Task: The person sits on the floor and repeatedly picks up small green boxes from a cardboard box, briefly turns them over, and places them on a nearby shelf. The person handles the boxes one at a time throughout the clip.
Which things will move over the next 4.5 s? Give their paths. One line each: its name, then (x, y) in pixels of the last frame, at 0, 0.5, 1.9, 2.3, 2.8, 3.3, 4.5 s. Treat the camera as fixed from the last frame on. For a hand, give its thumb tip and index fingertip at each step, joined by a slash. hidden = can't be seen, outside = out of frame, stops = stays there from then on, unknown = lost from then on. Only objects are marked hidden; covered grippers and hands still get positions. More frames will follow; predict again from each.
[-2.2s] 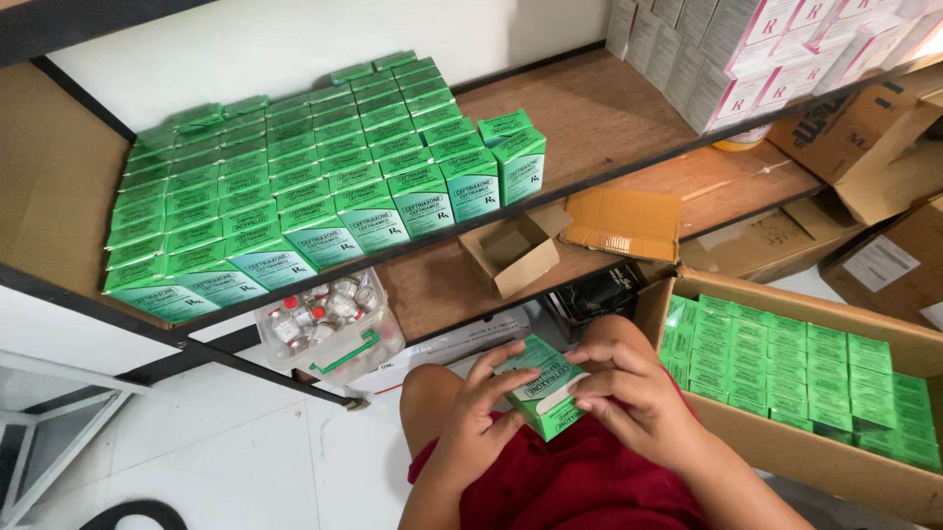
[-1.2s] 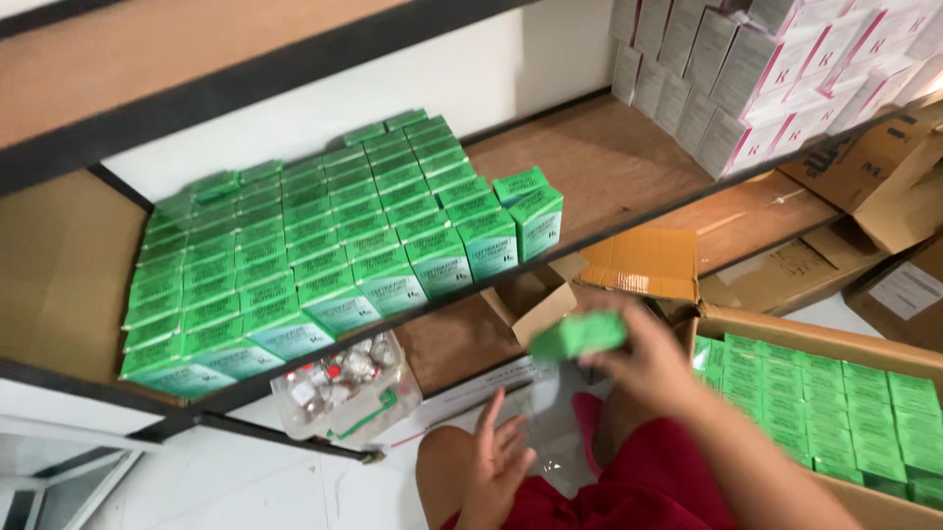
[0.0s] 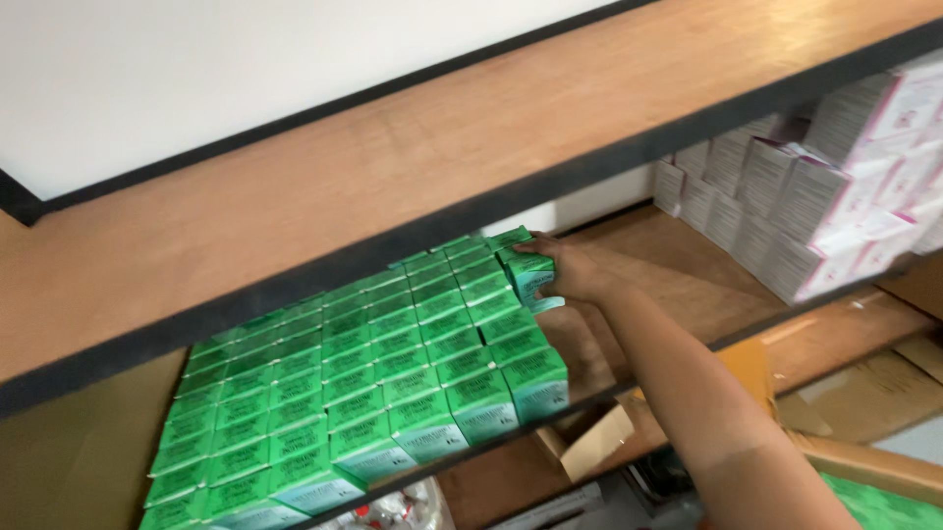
green medicine box: (533, 280) (525, 273) (511, 259) stops
right hand: (540, 300)/(514, 245) (530, 289)/(542, 227) outside outside outside outside outside

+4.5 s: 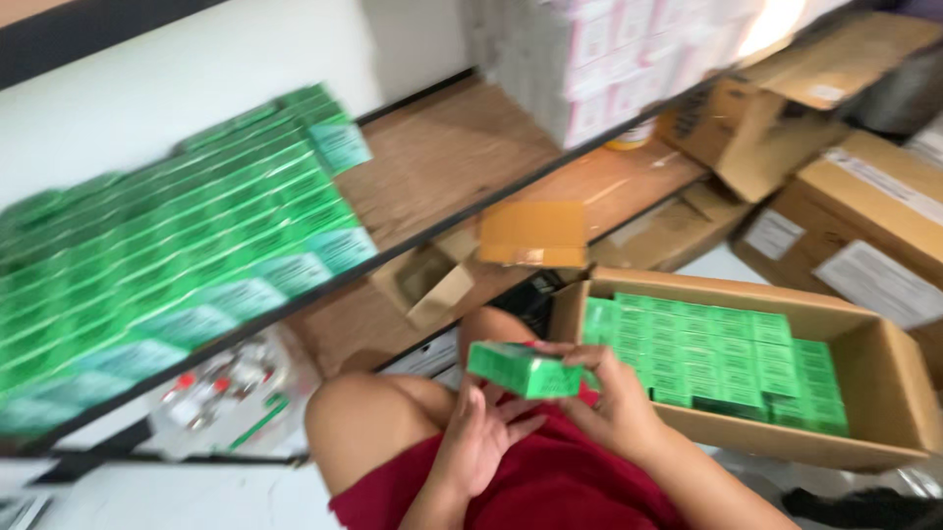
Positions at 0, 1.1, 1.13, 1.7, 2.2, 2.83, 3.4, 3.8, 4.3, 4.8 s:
green medicine box: (525, 370) (436, 399) (435, 399) (432, 401) (424, 402) (339, 129) (320, 149) stops
left hand: (472, 395)/(487, 350) (386, 403)/(415, 369) (385, 402)/(418, 369) (382, 404)/(433, 373) (387, 414)/(407, 373) (407, 373)/(435, 355) (380, 379)/(412, 356) (486, 350)/(501, 334) (507, 360)/(512, 344) (494, 359)/(496, 336)
right hand: (552, 397)/(570, 364) (484, 418)/(489, 402) (481, 422)/(486, 410) (464, 445)/(457, 428) (458, 420)/(457, 398) (349, 138)/(336, 103) (498, 167)/(500, 125) (690, 363)/(706, 351) (656, 387)/(714, 372) (688, 322)/(729, 285)

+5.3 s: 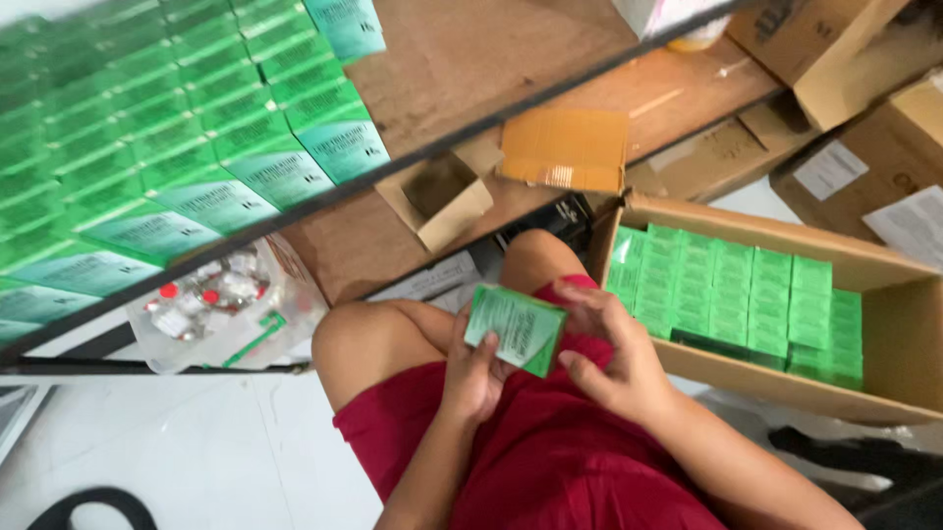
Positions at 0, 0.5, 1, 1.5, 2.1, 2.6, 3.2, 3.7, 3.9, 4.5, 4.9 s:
green medicine box: (514, 328) (502, 332) (498, 334) (484, 326) (472, 316) (387, 55) (352, 40) stops
left hand: (491, 329)/(481, 295) (483, 344)/(466, 300) (444, 329)/(478, 315) (449, 332)/(464, 307) (450, 336)/(443, 307) (453, 321)/(469, 302) (446, 334)/(467, 305) (465, 318)/(479, 291) (473, 323)/(479, 298) (476, 326)/(477, 303) (469, 332)/(464, 312)
right hand: (563, 362)/(565, 299) (557, 357)/(546, 315) (548, 358)/(528, 327) (514, 328)/(510, 290) (479, 330)/(504, 249) (396, 73)/(374, 21) (514, 135)/(494, 73) (696, 325)/(700, 314) (646, 342)/(670, 333) (649, 341)/(660, 328) (656, 350)/(677, 327)

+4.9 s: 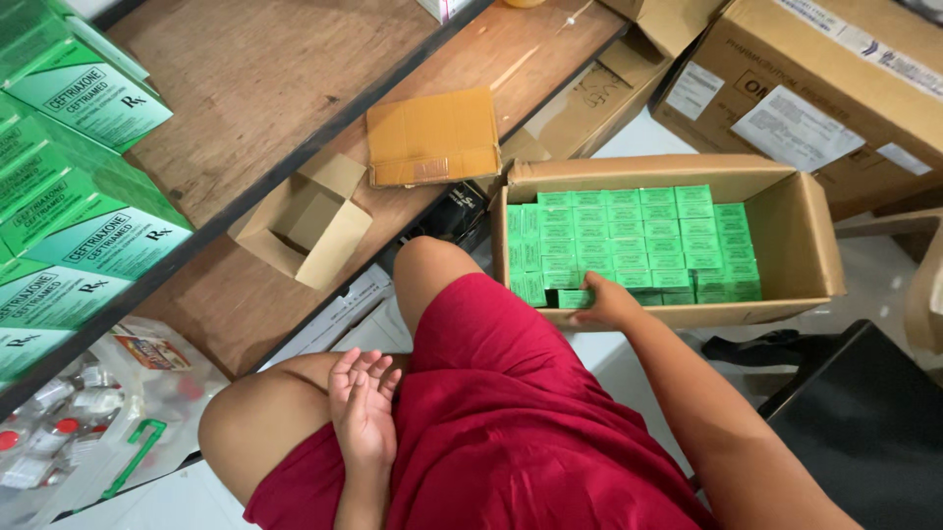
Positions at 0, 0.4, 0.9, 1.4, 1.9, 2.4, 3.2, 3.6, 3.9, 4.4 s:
green medicine box: (575, 297) (522, 308) (369, 423) (379, 419) (376, 418) (368, 409) (73, 110) (96, 129) stops
left hand: (361, 373)/(354, 350) (392, 394)/(379, 336) (341, 460)/(339, 372) (336, 427)/(364, 363) (334, 433)/(364, 362) (342, 421)/(367, 359) (320, 389)/(348, 361) (317, 386)/(349, 362) (321, 388)/(351, 362) (333, 388)/(349, 366)
right hand: (572, 315)/(586, 286) (551, 340)/(550, 308) (418, 455)/(411, 430) (422, 450)/(424, 449) (409, 460)/(392, 452) (395, 438)/(377, 436) (111, 114)/(3, 62) (290, 136)/(275, 95) (580, 194)/(587, 194) (595, 294)/(595, 274)

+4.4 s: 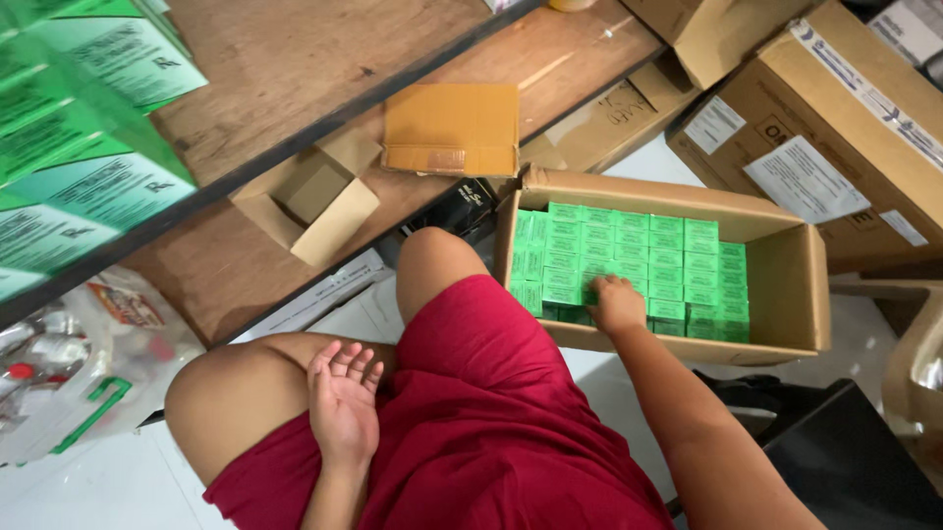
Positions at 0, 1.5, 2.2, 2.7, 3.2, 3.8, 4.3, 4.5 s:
green medicine box: hidden (356, 405) (345, 417) (343, 396) (135, 52) (128, 84) stops
left hand: (317, 364)/(336, 345) (328, 423)/(343, 351) (294, 438)/(343, 351) (283, 399)/(365, 344) (297, 375)/(345, 342) (284, 379)/(342, 341) (290, 385)/(343, 349) (291, 384)/(343, 349)
right hand: (590, 311)/(594, 291) (403, 433)/(403, 414) (380, 460)/(364, 449) (362, 433)/(333, 397) (174, 82)/(115, 6) (524, 162)/(530, 154) (563, 317)/(566, 293) (566, 316)/(567, 296)

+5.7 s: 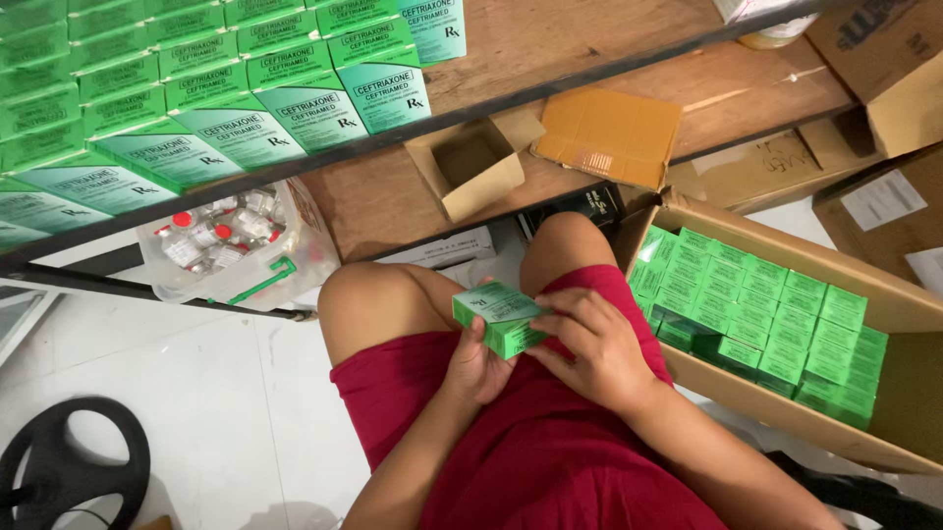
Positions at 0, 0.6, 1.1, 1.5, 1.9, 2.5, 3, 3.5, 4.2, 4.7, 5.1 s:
green medicine box: (501, 318) (487, 317) (499, 319) (507, 60) (453, 35) stops
green medicine box: hidden hidden hidden hidden hidden hidden (649, 310) (685, 282) (496, 323) stops
left hand: (473, 319)/(490, 279) (444, 315)/(486, 276) (448, 316)/(501, 280) (458, 300)/(498, 284) (440, 298)/(483, 280) (458, 298)/(502, 282) (460, 299)/(499, 286) (471, 299)/(506, 280) (462, 327)/(492, 275) (448, 319)/(499, 277) (452, 322)/(503, 279)
right hand: (534, 352)/(539, 322) (527, 365)/(522, 356) (516, 363)/(517, 331) (528, 98)/(539, 29) (460, 49)/outside (674, 305)/(677, 294) (633, 320)/(657, 301) (685, 309)/(720, 274) (533, 359)/(537, 326) (536, 365)/(555, 367) (528, 356)/(526, 345)

